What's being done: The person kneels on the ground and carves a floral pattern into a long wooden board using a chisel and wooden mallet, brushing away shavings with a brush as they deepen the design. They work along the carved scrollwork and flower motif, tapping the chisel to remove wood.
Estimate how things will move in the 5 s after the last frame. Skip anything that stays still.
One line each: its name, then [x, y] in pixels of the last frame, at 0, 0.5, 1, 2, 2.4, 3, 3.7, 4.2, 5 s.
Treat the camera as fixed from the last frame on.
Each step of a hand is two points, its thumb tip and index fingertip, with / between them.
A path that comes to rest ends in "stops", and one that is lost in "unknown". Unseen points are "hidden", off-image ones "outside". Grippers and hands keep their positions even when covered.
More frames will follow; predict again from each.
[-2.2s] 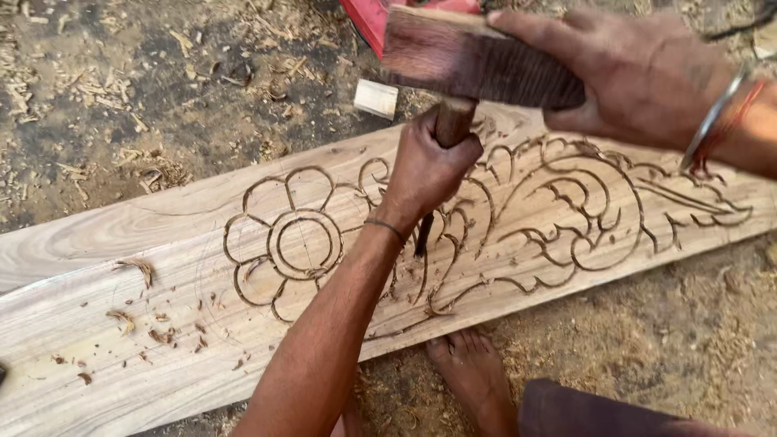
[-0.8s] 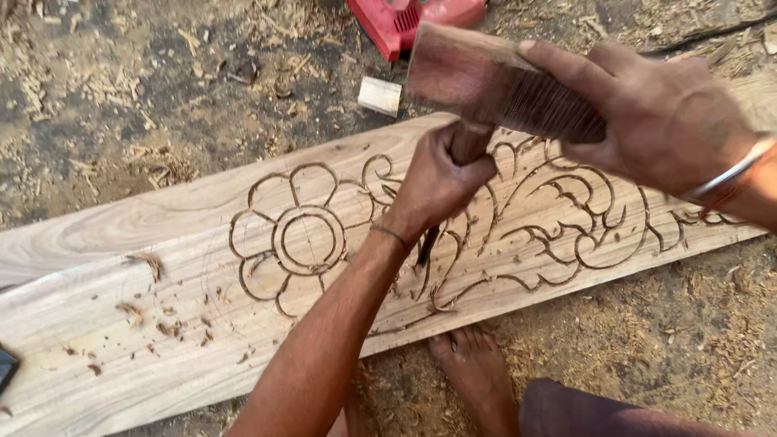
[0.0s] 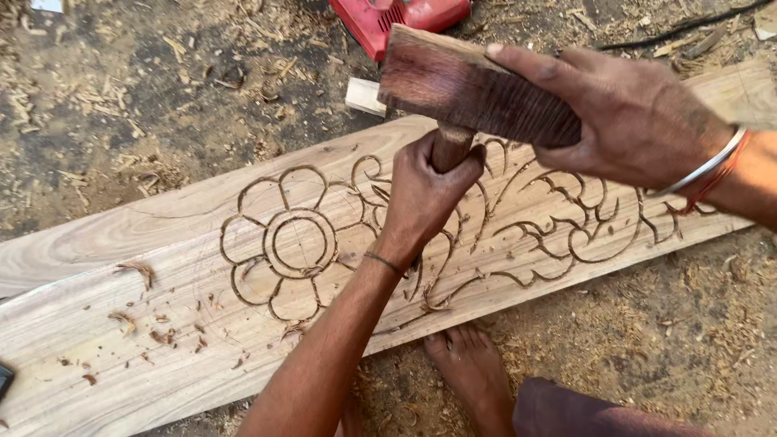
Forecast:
wooden-handled chisel: [449, 151] [455, 150] [463, 149] [483, 162] [477, 165] [493, 179] [507, 183] [498, 183] [332, 85]
dark wooden mallet: [504, 100] [605, 35] [532, 104] [690, 48] [684, 60] [605, 128] [598, 150] [667, 148] [527, 180]
left hand: [481, 156]/[466, 166] [485, 163]/[469, 168] [485, 164]/[470, 167] [503, 180]/[486, 183] [498, 185]/[485, 185] [508, 205]/[488, 206] [513, 210]/[496, 213] [512, 211]/[494, 210] [367, 44]/[360, 65]
right hand: [433, 337]/[457, 324] [434, 339]/[457, 325] [443, 337]/[460, 326] [578, 152]/[561, 50] [586, 142]/[603, 44] [603, 174]/[609, 83] [603, 189]/[593, 108] [611, 192]/[655, 136] [513, 204]/[527, 157]

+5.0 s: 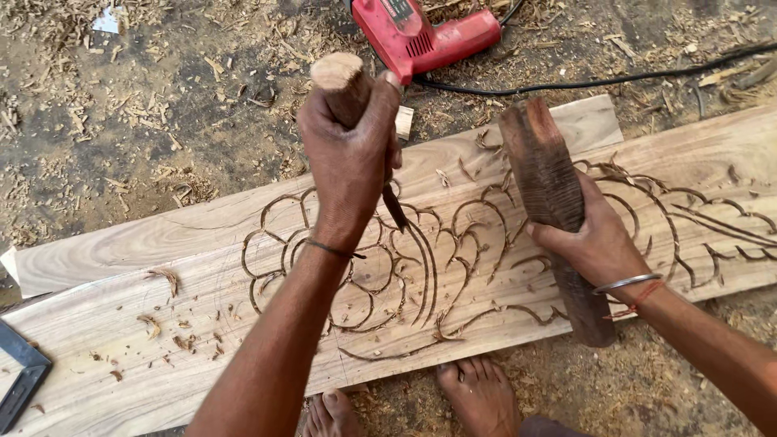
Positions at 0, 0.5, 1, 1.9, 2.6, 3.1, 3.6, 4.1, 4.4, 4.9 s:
wooden-handled chisel: [354, 112] [236, 106] [345, 107] [353, 151] [637, 190] [690, 212] [686, 214] [678, 246] [692, 282] [729, 324]
dark wooden mallet: [554, 206] [533, 200] [460, 280] [704, 327] [605, 354] [550, 403] [550, 399] [527, 404] outside outside
left hand: [391, 74]/[383, 93] [272, 61]/[278, 85] [386, 72]/[373, 97] [392, 119]/[392, 143] [725, 215]/[672, 227] [747, 244]/[684, 254] [742, 247]/[675, 262] [737, 282]/[709, 270] [728, 323]/[710, 301] [729, 358]/[741, 333]
right hand: [537, 230]/[556, 181] [508, 226]/[529, 182] [465, 326]/[481, 253] [663, 334]/[726, 321] [573, 360]/[628, 352] [521, 403]/[568, 403] [518, 405]/[571, 400] [420, 369]/[430, 348] [431, 368]/[440, 341] [437, 368]/[444, 349]

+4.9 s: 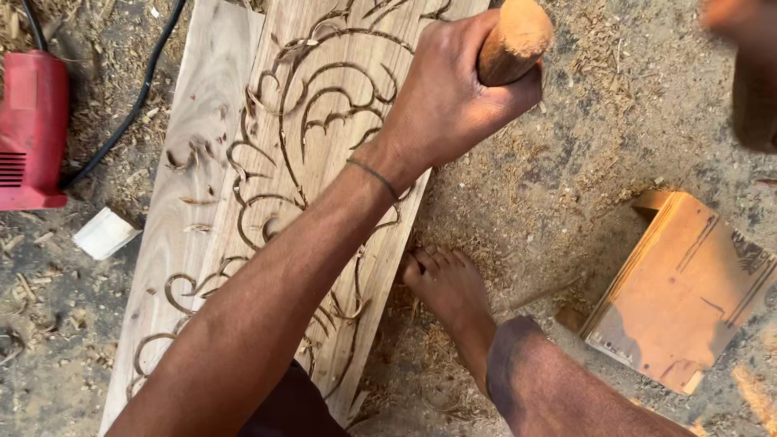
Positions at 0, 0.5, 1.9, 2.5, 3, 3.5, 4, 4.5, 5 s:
wooden-handled chisel: [507, 56] [583, 74] [608, 111] [600, 107] [599, 127] [575, 122] [564, 116] [591, 89] [588, 97]
dark wooden mallet: [755, 91] [736, 79] [689, 258] [724, 236] [668, 257] [690, 125] [701, 132] [681, 152] [673, 150]
left hand: [532, 82]/[521, 51] [576, 124]/[570, 97] [592, 148]/[576, 127] [590, 141]/[573, 122] [579, 161]/[569, 136] [560, 163]/[540, 140] [547, 163]/[538, 140] [585, 136]/[581, 97] [574, 142]/[585, 103]
right hand: [426, 275]/[416, 259] [442, 289]/[416, 260] [445, 292]/[417, 261] [438, 281]/[418, 256] [438, 278]/[420, 257] [425, 276]/[409, 254] [430, 274]/[415, 254] [442, 295]/[412, 258] [447, 289]/[415, 253]

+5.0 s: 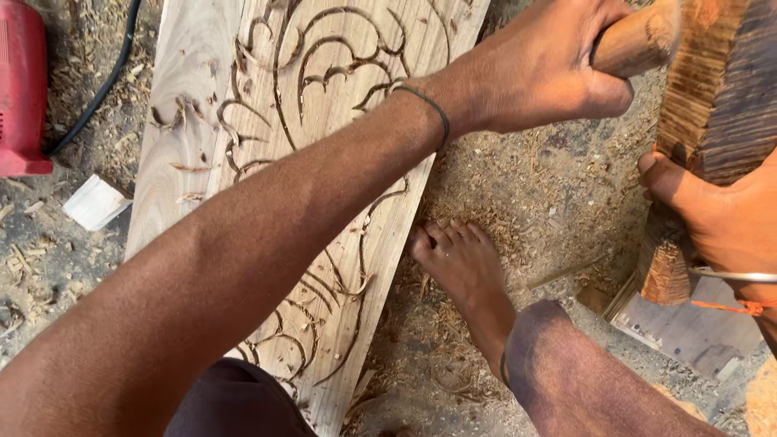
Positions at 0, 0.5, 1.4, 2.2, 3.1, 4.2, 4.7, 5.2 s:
wooden-handled chisel: [628, 45] [626, 82] [623, 75] [606, 85] [581, 79] [549, 57] [540, 55] [526, 45]
dark wooden mallet: [716, 115] [757, 98] [731, 104] [720, 94] [735, 178] [729, 140] [647, 81] [690, 52]
left hand: [608, 99]/[623, 54] [608, 137]/[602, 96] [600, 128]/[598, 84] [588, 131]/[575, 100] [565, 125]/[548, 106] [542, 97]/[528, 87] [534, 95]/[524, 86] [519, 88]/[499, 80]
right hand: [458, 267]/[425, 230] [450, 261]/[425, 229] [450, 252]/[433, 231] [454, 255]/[431, 230] [439, 247]/[428, 229] [441, 248]/[427, 228] [434, 244]/[431, 228] [428, 239]/[436, 223]

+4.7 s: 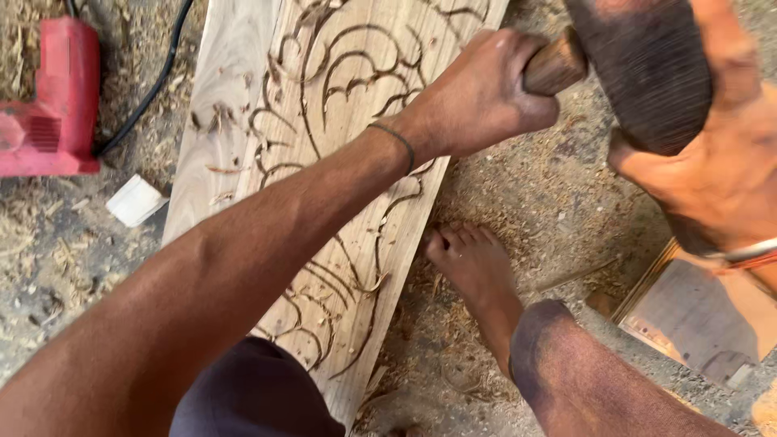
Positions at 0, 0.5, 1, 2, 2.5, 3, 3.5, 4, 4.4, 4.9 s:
wooden-handled chisel: [550, 67] [537, 57] [521, 46] [470, 52] [425, 40] [383, 23] [405, 23] [482, 15] [464, 7] [459, 6]
dark wooden mallet: [658, 91] [701, 64] [739, 122] [646, 12] [709, 81] [638, 63] [617, 140] [615, 160] [613, 169] [608, 168]
left hand: [544, 105]/[535, 96] [529, 98]/[511, 91] [517, 93]/[507, 81] [480, 93]/[474, 79] [445, 73]/[432, 71] [416, 29]/[401, 41] [442, 37]/[410, 48] [530, 34]/[495, 13] outside/[441, 38] [513, 1]/[461, 38]
right hand: [445, 249]/[443, 233] [440, 243]/[448, 228] [459, 252]/[447, 228] [467, 253]/[452, 229] [462, 248]/[460, 229] [451, 252]/[451, 234] [445, 245]/[453, 231] [458, 261]/[443, 237] [457, 264]/[433, 236] [427, 252]/[442, 237]

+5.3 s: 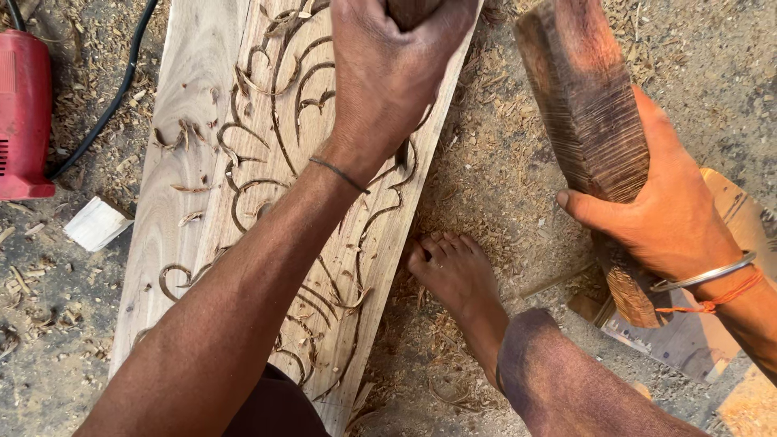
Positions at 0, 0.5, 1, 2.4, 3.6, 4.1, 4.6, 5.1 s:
wooden-handled chisel: [412, 12] hidden hidden hidden hidden hidden hidden [590, 38]
dark wooden mallet: [601, 148] [727, 79] [751, 126] [754, 85] [746, 120] [718, 120] [727, 51] [749, 179]
left hand: outside/[437, 34] outside [547, 16]/[513, 26] [541, 3]/[508, 43] outside/[505, 33] [560, 18]/[531, 37] [575, 26]/[552, 51] [587, 56]/[568, 60]
right hand: [421, 267]/[417, 245] [440, 269]/[418, 247] [448, 275]/[418, 245] [443, 267]/[429, 248] stops

